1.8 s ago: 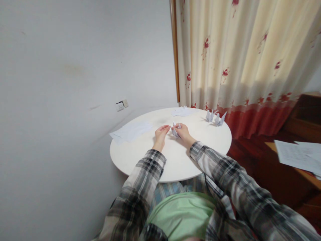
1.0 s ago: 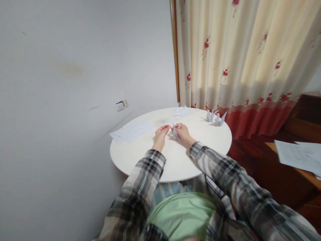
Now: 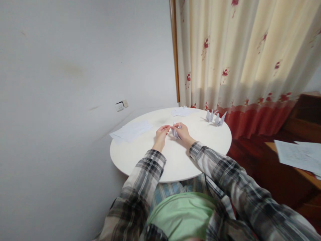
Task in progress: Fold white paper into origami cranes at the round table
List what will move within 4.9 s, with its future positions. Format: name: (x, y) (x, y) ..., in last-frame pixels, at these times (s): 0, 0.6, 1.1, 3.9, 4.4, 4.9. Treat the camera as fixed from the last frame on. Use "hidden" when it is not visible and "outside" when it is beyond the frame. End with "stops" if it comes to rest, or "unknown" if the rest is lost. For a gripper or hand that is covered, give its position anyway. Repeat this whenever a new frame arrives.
white origami paper crane: (176, 132) (174, 132) (171, 129) stops

